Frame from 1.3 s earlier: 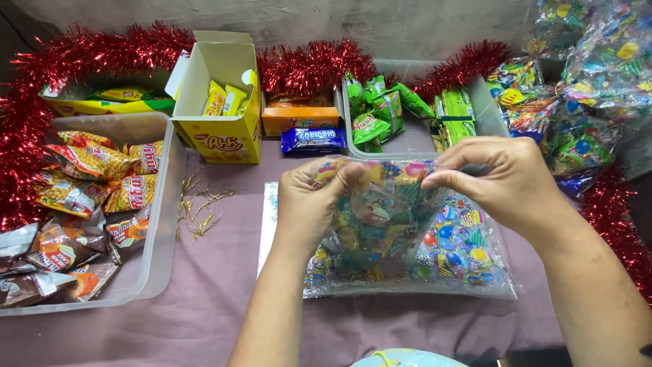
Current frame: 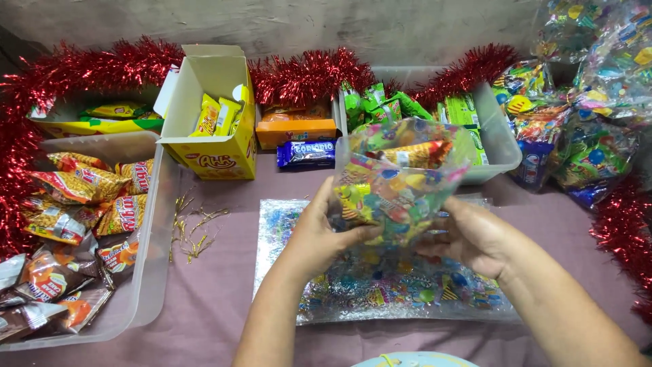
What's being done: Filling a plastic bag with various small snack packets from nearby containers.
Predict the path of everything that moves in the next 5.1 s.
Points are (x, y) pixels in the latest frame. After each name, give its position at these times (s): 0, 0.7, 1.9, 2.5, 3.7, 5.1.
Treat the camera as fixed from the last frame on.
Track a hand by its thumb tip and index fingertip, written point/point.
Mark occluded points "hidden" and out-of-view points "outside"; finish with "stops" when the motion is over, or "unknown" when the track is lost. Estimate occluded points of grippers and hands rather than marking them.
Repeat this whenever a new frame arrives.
clear balloon-print plastic bag with snacks: (399, 194) (411, 210) (414, 223) (431, 236) (443, 255) (462, 246)
left hand: (387, 240)/(365, 181) (389, 262)/(376, 204) (379, 223)/(376, 231) (394, 226)/(382, 251) (387, 242)/(387, 220) (393, 215)/(378, 239)
right hand: (425, 180)/(414, 200) (435, 212)/(430, 211) (419, 207)/(408, 209) (443, 201)/(430, 202) (469, 214)/(454, 212) (490, 201)/(467, 196)

